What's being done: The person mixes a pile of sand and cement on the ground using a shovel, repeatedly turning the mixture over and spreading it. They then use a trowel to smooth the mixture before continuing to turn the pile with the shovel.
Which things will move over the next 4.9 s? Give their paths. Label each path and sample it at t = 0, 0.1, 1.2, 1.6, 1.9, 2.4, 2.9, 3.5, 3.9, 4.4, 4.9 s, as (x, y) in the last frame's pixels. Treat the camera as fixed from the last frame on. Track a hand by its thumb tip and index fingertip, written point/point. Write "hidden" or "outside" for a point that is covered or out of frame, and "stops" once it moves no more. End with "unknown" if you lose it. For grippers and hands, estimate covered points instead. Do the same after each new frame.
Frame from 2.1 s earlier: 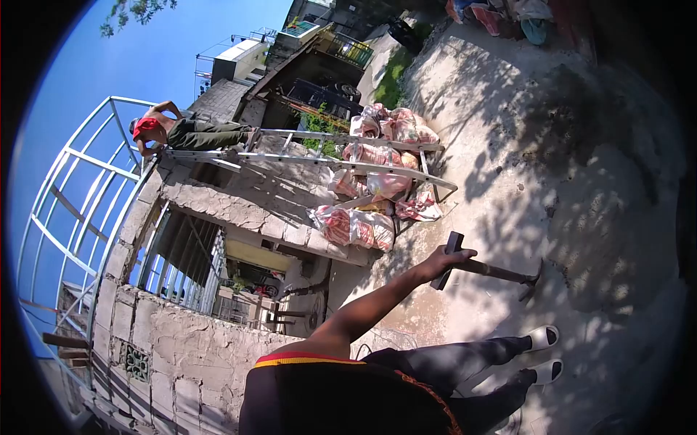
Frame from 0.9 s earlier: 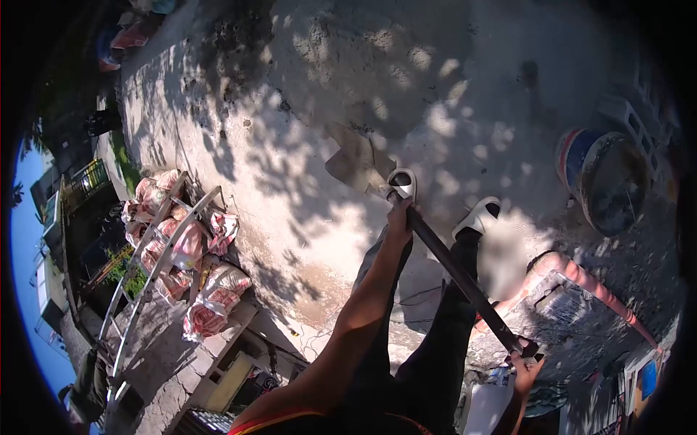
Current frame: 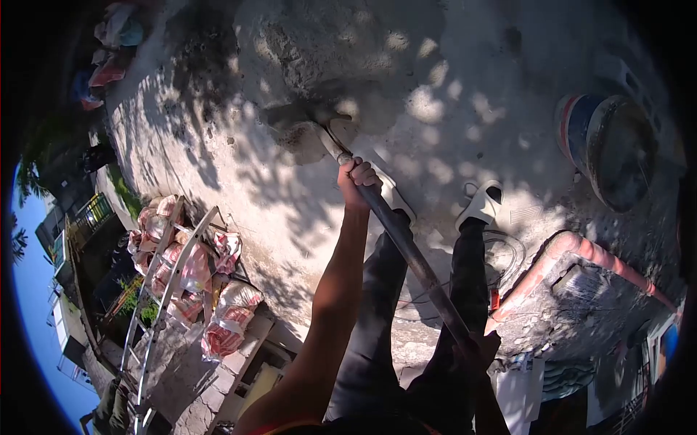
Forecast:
metal shovel with dark T-handle shaft: (376, 202) (391, 202) (445, 186) (378, 132) (346, 183) (451, 204) (323, 215) (390, 195) (424, 198) (443, 189) (491, 164)
left hand: (351, 161)/(353, 165) (373, 165)/(377, 168) (438, 158)/(437, 161) (355, 106)/(356, 109) (330, 148)/(331, 156) (437, 177)/(432, 178) (315, 185)/(313, 192) (396, 180)/(398, 186) (414, 174)/(413, 181) (428, 151)/(430, 161) (484, 144)/(480, 144)
right hand: (463, 347)/(472, 339) (483, 344)/(494, 335) (546, 318)/(547, 316) (525, 196)/(526, 206) (476, 308)/(485, 298) (562, 306)/(561, 311) (433, 337)/(436, 331) (507, 293)/(501, 281) (515, 290)/(509, 277) (533, 323)/(535, 322) (601, 288)/(593, 295)

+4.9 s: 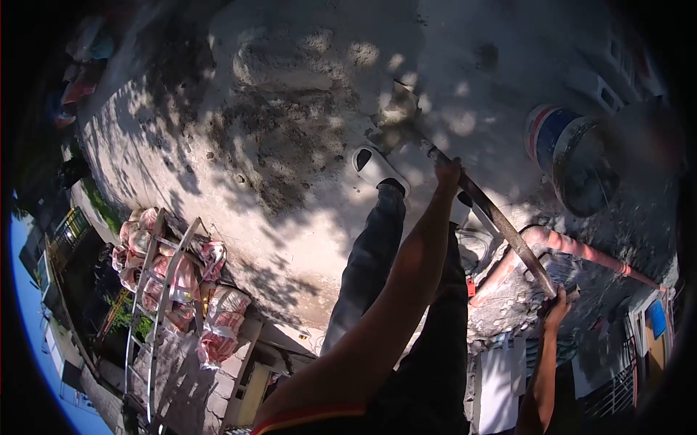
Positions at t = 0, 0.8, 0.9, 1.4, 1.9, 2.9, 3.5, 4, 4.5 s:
metal shovel with dark T-handle shaft: (463, 181) (412, 173) (448, 176) (388, 137) (358, 182) (320, 193) (467, 167) (292, 136) (383, 177)
left hand: (457, 159)/(454, 158) (402, 146)/(404, 154) (446, 154)/(446, 160) (375, 114)/(376, 119) (348, 158)/(351, 165) (302, 167)/(303, 174) (452, 143)/(451, 148) (274, 120)/(275, 126) (373, 154)/(374, 161)
right hand: (563, 286)/(555, 291) (538, 286)/(541, 278) (565, 287)/(566, 282) (543, 208)/(544, 210) (510, 285)/(515, 271) (461, 270)/(462, 254) (590, 259)/(583, 257) (435, 171)/(442, 162) (532, 278)/(531, 274)

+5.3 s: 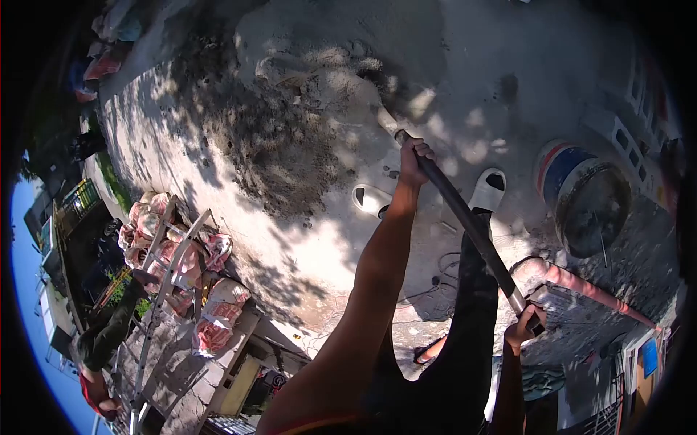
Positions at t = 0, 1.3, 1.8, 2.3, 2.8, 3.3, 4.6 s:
metal shovel with dark T-handle shaft: (431, 171) (356, 168) (467, 197) (368, 162) (328, 215) (472, 216) (412, 223)
left hand: (416, 137)/(414, 143) (331, 131)/(330, 140) (466, 176)/(465, 181) (351, 137)/(351, 142) (309, 187)/(312, 197) (466, 194)/(464, 197) (406, 200)/(408, 205)
right hand: (530, 305)/(530, 305) (470, 282)/(478, 271) (566, 323)/(568, 323) (507, 251)/(508, 248) (472, 302)/(475, 290) (575, 319)/(574, 318) (539, 307)/(537, 288)

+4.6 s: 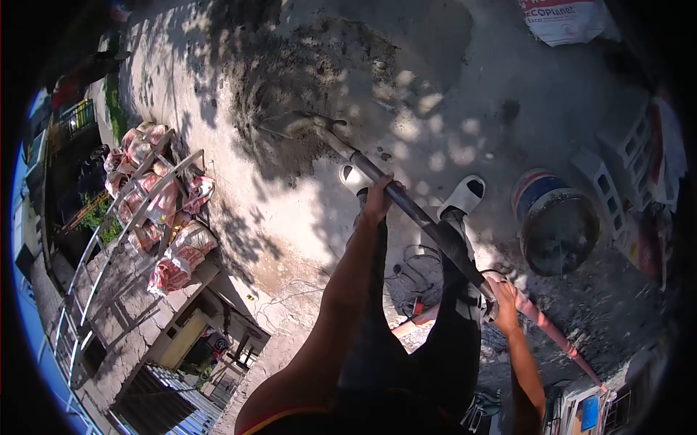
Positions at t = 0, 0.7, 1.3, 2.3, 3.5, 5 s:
metal shovel with dark T-handle shaft: (392, 190) (444, 217) (306, 186) (453, 172) (424, 151) (446, 174)
left hand: (392, 172)/(393, 176) (438, 197)/(439, 201) (302, 165)/(300, 173) (452, 150)/(449, 152) (423, 130)/(421, 134) (442, 154)/(441, 156)
right hand: (492, 299)/(493, 279) (532, 297)/(531, 300) (402, 284)/(408, 271) (531, 297)/(530, 296) (525, 274)/(528, 274) (541, 300)/(545, 299)

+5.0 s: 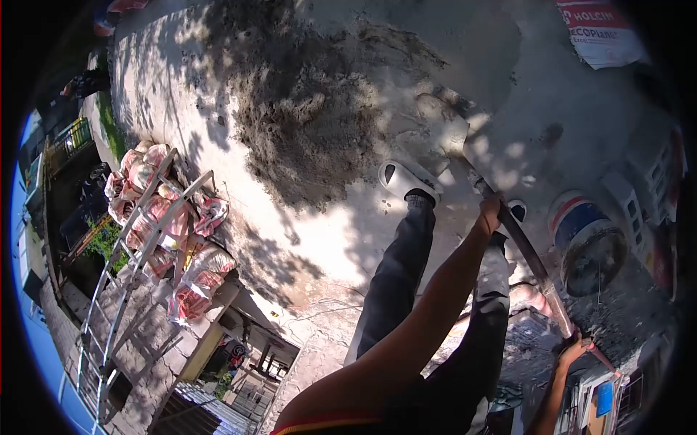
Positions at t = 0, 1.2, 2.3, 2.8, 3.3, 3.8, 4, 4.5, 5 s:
metal shovel with dark T-handle shaft: (502, 211) (456, 198) (526, 216) (496, 161) (409, 177) (437, 197) (509, 196) (492, 118) (417, 100)
left hand: (498, 190)/(497, 193) (441, 169)/(443, 177) (528, 190)/(526, 189) (495, 139)/(491, 139) (382, 142)/(381, 147) (406, 151)/(407, 162) (503, 168)/(502, 173) (481, 98)/(482, 102) (383, 84)/(385, 88)
right hand: (579, 328)/(581, 325) (530, 290)/(532, 275) (564, 334)/(556, 334) (557, 291)/(550, 292) (525, 286)/(526, 285) (542, 311)/(545, 305) (573, 322)/(572, 320) (608, 244)/(608, 249) (592, 164)/(591, 161)

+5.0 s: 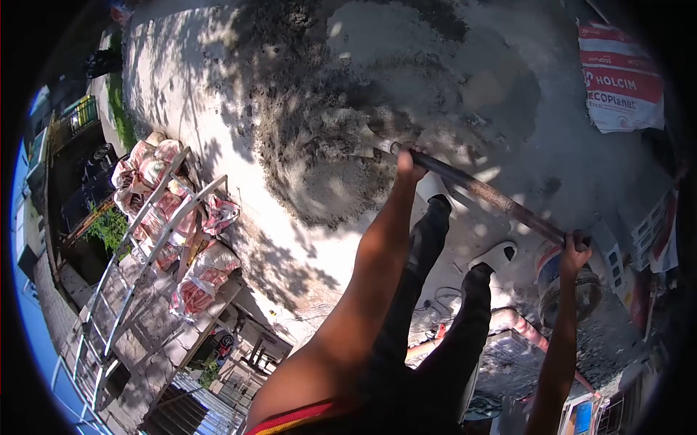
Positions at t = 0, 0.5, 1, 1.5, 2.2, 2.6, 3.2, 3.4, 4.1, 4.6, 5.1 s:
metal shovel with dark T-handle shaft: (441, 167) (367, 223) (527, 202) (434, 140) (402, 215) (571, 223) (578, 225) (559, 222) (532, 153) (468, 158) (434, 215)
left hand: (412, 141)/(413, 146) (343, 192)/(345, 201) (518, 180)/(519, 184) (426, 121)/(427, 124) (351, 186)/(359, 196) (569, 203)/(570, 208) (583, 211)/(582, 212) (567, 221)/(565, 220) (526, 134)/(524, 134) (452, 136)/(455, 140) (388, 177)/(391, 189)
right hand: (574, 239)/(574, 237) (509, 318)/(515, 308) (623, 294)/(622, 293) (581, 203)/(583, 203) (565, 268)/(568, 253) (635, 322)/(640, 316) (625, 342)/(620, 343) (598, 359)/(593, 359) (613, 262)/(613, 259) (586, 240)/(584, 241) (559, 308)/(563, 298)

